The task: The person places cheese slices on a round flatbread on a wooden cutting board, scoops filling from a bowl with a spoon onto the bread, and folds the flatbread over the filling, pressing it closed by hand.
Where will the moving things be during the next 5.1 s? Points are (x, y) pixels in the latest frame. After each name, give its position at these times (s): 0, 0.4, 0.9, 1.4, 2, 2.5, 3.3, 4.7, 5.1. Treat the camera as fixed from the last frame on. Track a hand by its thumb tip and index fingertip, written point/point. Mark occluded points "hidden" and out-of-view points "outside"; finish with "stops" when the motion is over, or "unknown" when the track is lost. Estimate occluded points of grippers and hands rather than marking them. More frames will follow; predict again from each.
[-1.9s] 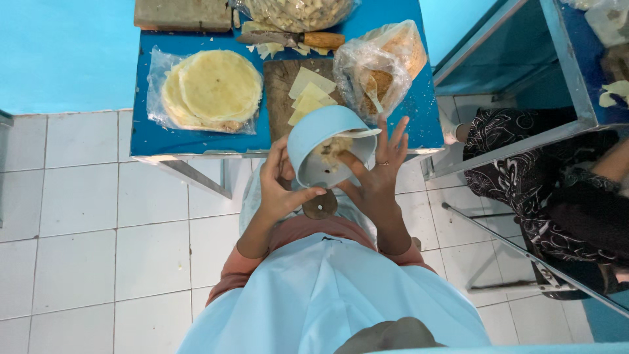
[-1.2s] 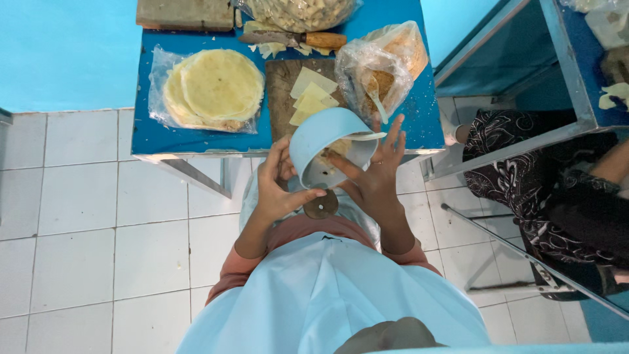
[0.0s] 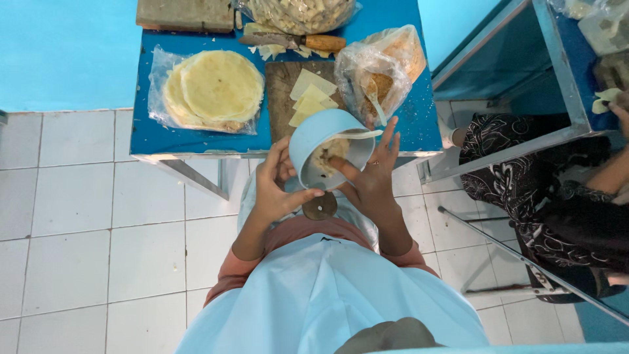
left hand: (320, 194)/(297, 136) (325, 195)/(295, 139) (322, 195)/(292, 139) (322, 194)/(290, 138) (317, 188)/(284, 133) (318, 193)/(287, 139) (319, 195)/(291, 139) (318, 194)/(290, 140) (317, 191)/(284, 139)
right hand: (327, 183)/(330, 161) (330, 181)/(337, 156) (326, 185)/(338, 147) (329, 184)/(339, 151) (327, 197)/(340, 157) (333, 180)/(341, 167) (335, 181)/(341, 165) (337, 182)/(340, 173) (331, 189)/(329, 170)

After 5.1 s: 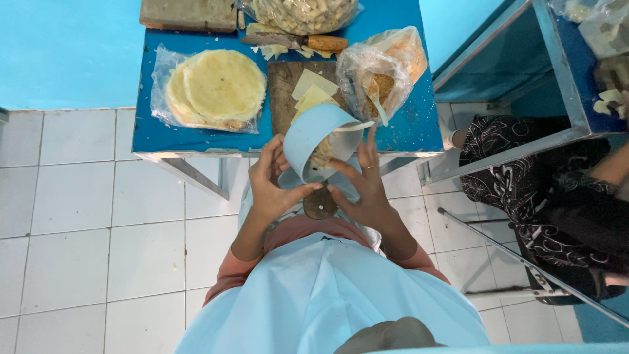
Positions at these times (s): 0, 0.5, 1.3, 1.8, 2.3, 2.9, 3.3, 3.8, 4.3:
light blue bowl: (322, 144) (313, 135) (314, 138) (306, 132) (312, 131) (415, 129) (412, 119) stops
left hand: (318, 187)/(286, 135) (313, 177)/(282, 132) (319, 179)/(282, 136) (313, 173)/(275, 131) (317, 169)/(281, 128) (356, 146)/(354, 129) (317, 123)/(308, 104) (309, 123)/(303, 106) (307, 120)/(302, 102)
right hand: (332, 186)/(331, 166) (319, 193)/(326, 156) (328, 186)/(325, 162) (328, 182)/(326, 151) (329, 175)/(326, 160) (391, 148)/(465, 121) (381, 137)/(422, 108) (322, 116)/(309, 91) (321, 105)/(308, 86)

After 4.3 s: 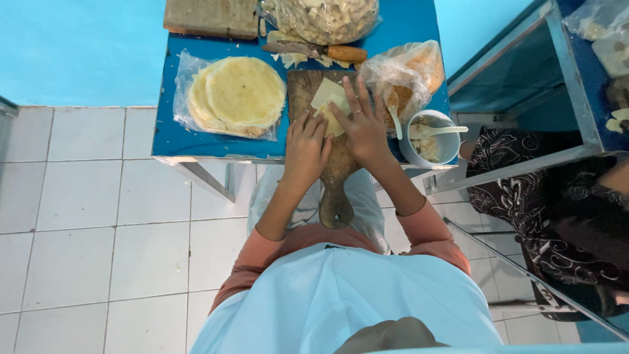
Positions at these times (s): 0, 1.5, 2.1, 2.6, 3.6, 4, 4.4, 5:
light blue bowl: (430, 139) (430, 139) (430, 139) (435, 133) (448, 126) stops
small translucent plastic spoon: (393, 111) (393, 111) (393, 111) (393, 111) (408, 105) (417, 106) (421, 110) (350, 118)
left hand: (330, 137)/(326, 120) (330, 135)/(327, 119) (329, 135)/(326, 118) (332, 136)/(325, 121) (330, 133)/(322, 125) (331, 126)/(326, 111) (326, 126)/(320, 110) (323, 116)/(316, 101)
right hand: (344, 123)/(332, 105) (344, 101)/(327, 79) (359, 101)/(348, 73) (412, 146)/(485, 113) (419, 118)/(428, 94) (438, 110)/(453, 93) (456, 116)/(472, 99) (382, 125)/(383, 116)

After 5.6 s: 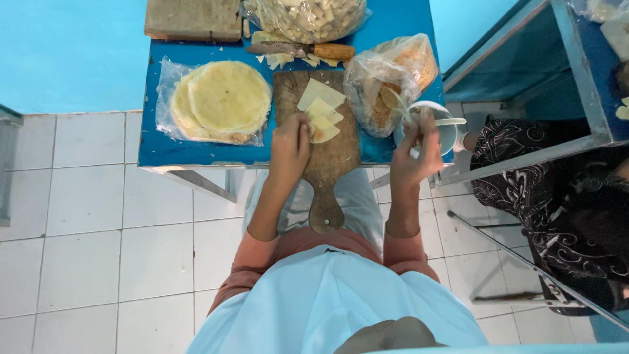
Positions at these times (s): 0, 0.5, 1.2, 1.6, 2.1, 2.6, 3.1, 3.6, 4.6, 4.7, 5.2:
pale yellow wedge-shaped wrapper: (322, 130) (324, 131) (317, 122) (319, 125) (318, 127) (319, 128) (321, 122) (320, 120) (336, 106) (345, 106) hidden
left hand: (305, 125)/(306, 123) (312, 135)/(314, 129) (312, 133)/(312, 117) (314, 133)/(315, 127) (313, 130)/(315, 126) (313, 125)/(315, 121) (314, 120)/(316, 115) (310, 116)/(311, 107) (329, 114)/(318, 84) (322, 116)/(306, 87) (310, 118)/(300, 101)
right hand: (412, 123)/(422, 110) (337, 132)/(350, 105) (323, 133)/(328, 104) (330, 138)/(322, 109) (325, 132)/(325, 99) (326, 129)/(322, 100) (327, 118)/(318, 88) (325, 113)/(317, 87) (339, 107)/(344, 74) (343, 108)/(347, 72) (390, 47)/(420, 0)

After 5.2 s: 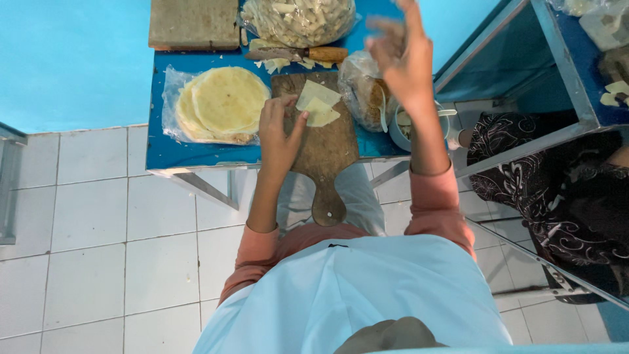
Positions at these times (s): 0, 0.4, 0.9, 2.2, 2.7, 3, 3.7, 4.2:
small translucent plastic spoon: (382, 108) (383, 103) (385, 95) (338, 118) (324, 119) (387, 97) stops
left hand: (304, 113)/(294, 99) (308, 116)/(292, 108) (307, 113)/(301, 106) (302, 127)/(295, 104) (297, 117)/(298, 106) (307, 124)/(307, 117) stops
right hand: (370, 46)/(393, 5) (377, 114)/(386, 74) (397, 93)/(406, 72) (362, 118)/(375, 107) (350, 137)/(353, 134) (402, 103)/(415, 99) (329, 120)/(340, 91) (318, 130)/(319, 99)

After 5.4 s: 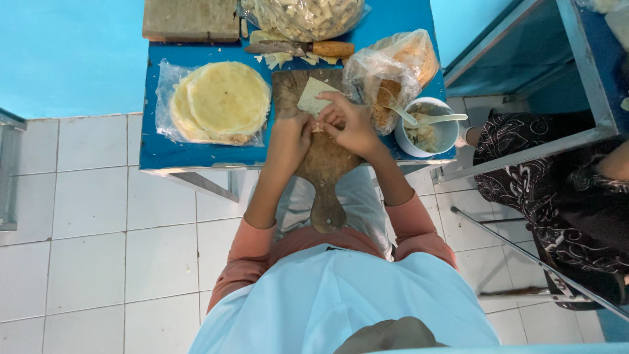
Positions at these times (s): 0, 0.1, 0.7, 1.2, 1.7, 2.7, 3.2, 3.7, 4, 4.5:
small translucent plastic spoon: (397, 108) (397, 108) (397, 108) (397, 108) (397, 108) (397, 108) (397, 108) (397, 108) (392, 113) (386, 117)
pale yellow wedge-shaped wrapper: (317, 127) (317, 126) (314, 122) (314, 118) (313, 114) hidden hidden hidden hidden hidden
left hand: (309, 125)/(310, 121) (309, 125)/(310, 120) (309, 128)/(311, 121) (308, 117)/(308, 115) (305, 117)/(306, 112) (304, 134)/(293, 113) (301, 139)/(292, 116) (296, 133)/(283, 119) (308, 127)/(293, 115) (316, 107)/(307, 90)
right hand: (322, 126)/(319, 97) (323, 126)/(319, 97) (320, 125)/(316, 90) (317, 123)/(314, 90) (320, 117)/(313, 90) (367, 85)/(355, 49) outside unknown

